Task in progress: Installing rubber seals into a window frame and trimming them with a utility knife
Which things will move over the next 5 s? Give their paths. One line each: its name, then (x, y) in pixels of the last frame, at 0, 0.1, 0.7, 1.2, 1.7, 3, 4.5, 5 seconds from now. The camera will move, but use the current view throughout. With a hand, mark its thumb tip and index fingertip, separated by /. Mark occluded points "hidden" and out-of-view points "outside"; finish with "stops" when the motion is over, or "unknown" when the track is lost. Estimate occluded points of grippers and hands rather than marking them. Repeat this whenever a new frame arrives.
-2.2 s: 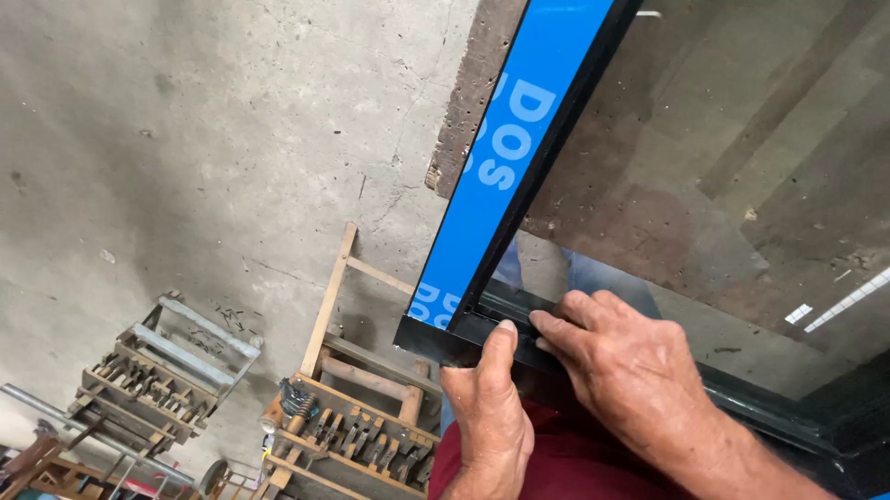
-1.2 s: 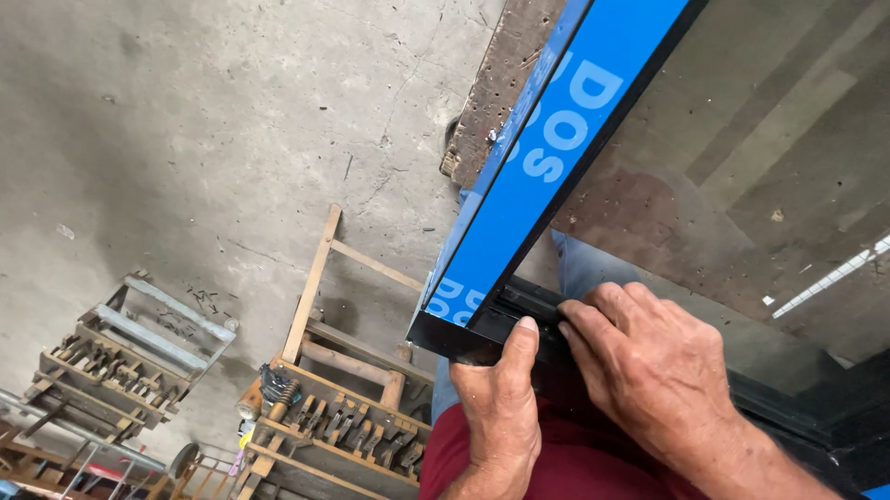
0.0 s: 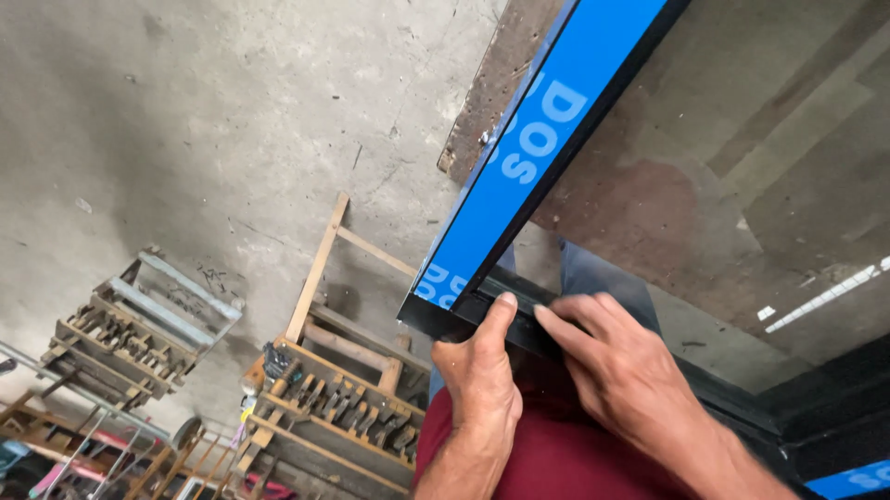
left hand: (507, 295)/(487, 281) (507, 296)/(485, 282) (522, 422)/(487, 397) (542, 359)/(554, 322) (626, 392)/(654, 367) (655, 442)/(729, 399) outside/(718, 407) (759, 426)/(738, 415)
right hand: (567, 345)/(541, 313) (561, 385)/(559, 330) (551, 389)/(576, 329) (618, 424)/(671, 378) (620, 436)/(665, 378) (830, 467)/(829, 423) (861, 459)/(827, 470) outside

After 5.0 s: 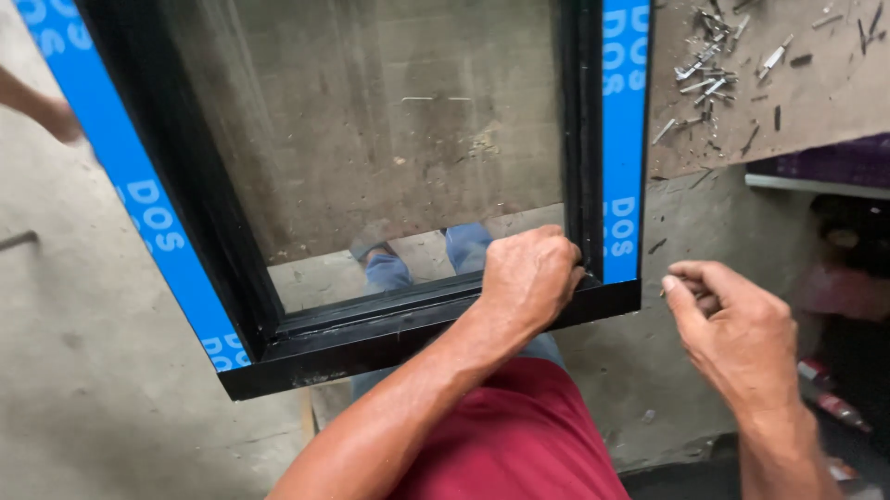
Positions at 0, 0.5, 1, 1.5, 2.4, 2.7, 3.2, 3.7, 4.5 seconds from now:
left hand: (579, 272)/(563, 275) (571, 256)/(556, 282) (568, 232)/(566, 240) (568, 269)/(575, 267) (534, 280)/(542, 295) (558, 354)/(575, 291) (461, 371)/(441, 314) (224, 376)/(185, 345) (325, 337)/(241, 324)
right hand: (671, 286)/(672, 273) (676, 281)/(676, 264) (658, 295)/(659, 269) (646, 310)/(646, 285) (606, 341)/(614, 327) (604, 343)/(607, 326) (569, 312)/(547, 291) (393, 357)/(360, 341) (767, 37)/(751, 12)

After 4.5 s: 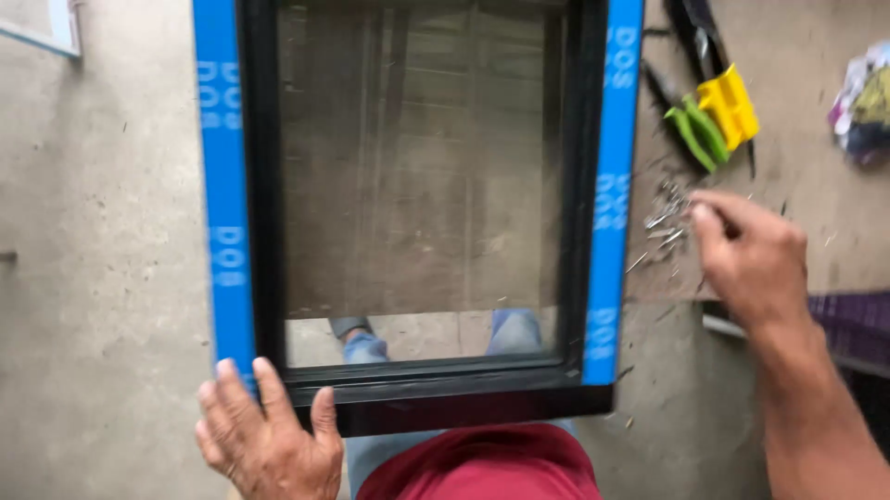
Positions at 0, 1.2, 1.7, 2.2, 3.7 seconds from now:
yellow utility knife: hidden hidden (442, 252) (439, 261) (595, 296)
left hand: (331, 389)/(256, 364) (454, 373)/(407, 382) (454, 363)/(427, 368) (453, 366)/(422, 368) (470, 362)/(458, 376)

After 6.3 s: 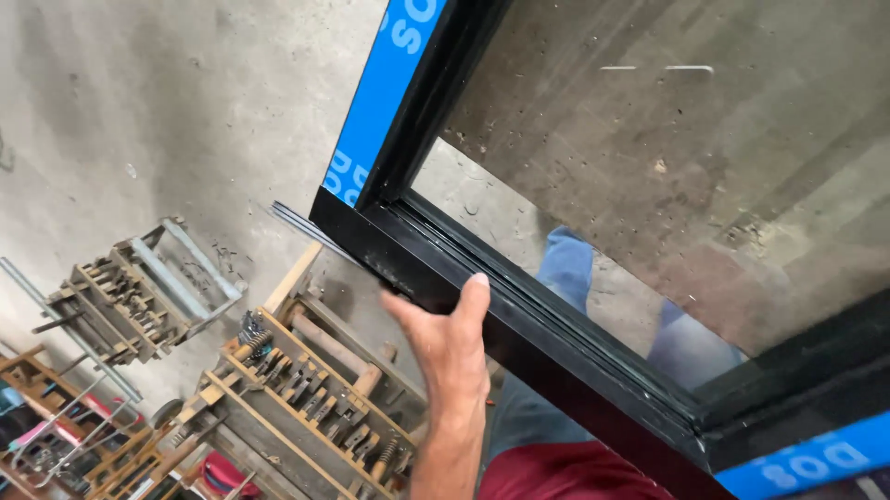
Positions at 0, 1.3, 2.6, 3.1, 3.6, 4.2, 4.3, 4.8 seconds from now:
yellow utility knife: hidden (652, 368) hidden hidden outside stops
black rubber seal strip: (341, 250) (305, 212) (476, 414) (490, 394) (485, 381) (494, 382) (497, 372) (497, 373)
left hand: (485, 275)/(396, 268) (471, 284)/(420, 263) (510, 403)/(521, 403) (504, 408)/(520, 382) (511, 387)/(520, 376) (539, 381)/(531, 383) (543, 378)/(532, 380) (544, 390)/(537, 381)
right hand: (769, 439)/(762, 404) (638, 392)/(668, 404) outside (562, 334)/(563, 323) (634, 386)/(657, 410) (625, 384)/(646, 400) (567, 331)/(591, 341) (459, 244)/(487, 271)

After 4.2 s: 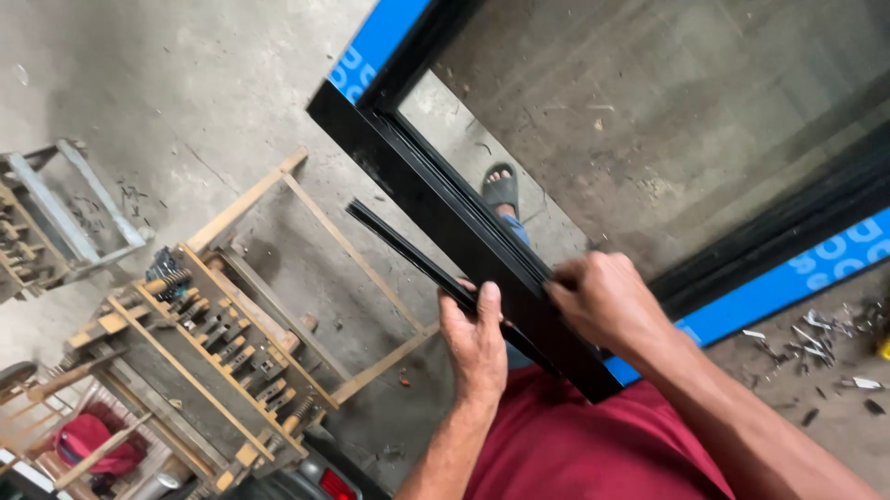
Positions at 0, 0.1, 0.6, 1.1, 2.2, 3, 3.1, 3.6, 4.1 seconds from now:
black rubber seal strip: (448, 285) (450, 280) (452, 276) (449, 276) (537, 284) (877, 395) outside outside outside
left hand: (486, 284)/(477, 291) (489, 285)/(478, 291) (492, 285)/(484, 288) (487, 283)/(479, 284) (405, 363)/(428, 344) (676, 443)/(639, 473) (717, 417)/(680, 459) (777, 487)/(812, 494) (775, 499)/(756, 491)
right hand: (554, 291)/(567, 306) (515, 244)/(532, 257) (441, 152)/(464, 173) (381, 108)/(410, 134) (674, 217)/(659, 197) (826, 370)/(804, 347) (725, 369)/(731, 339) outside outside/(883, 489)

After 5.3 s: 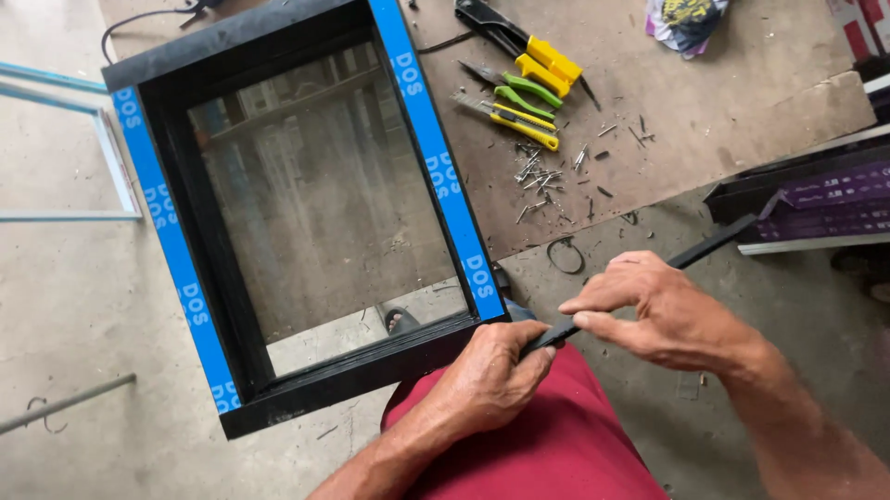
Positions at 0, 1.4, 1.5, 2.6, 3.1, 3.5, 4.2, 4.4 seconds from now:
black rubber seal strip: (667, 267) (609, 315) (611, 316) (605, 295) (600, 312) (577, 318) (583, 309) (572, 300)
left hand: (547, 350)/(538, 369) (529, 364)/(524, 380) (528, 367)/(517, 383) (522, 356)/(526, 372) (516, 356)/(532, 363) (481, 352)/(465, 369) (490, 371)/(509, 358) (471, 374)/(505, 352)
right hand: (575, 326)/(558, 316) (563, 344)/(541, 346) (570, 344)/(547, 344) (540, 336)/(524, 335) (593, 322)/(570, 320) (617, 309)/(606, 301) (631, 299)/(612, 287) (620, 283)/(602, 271)

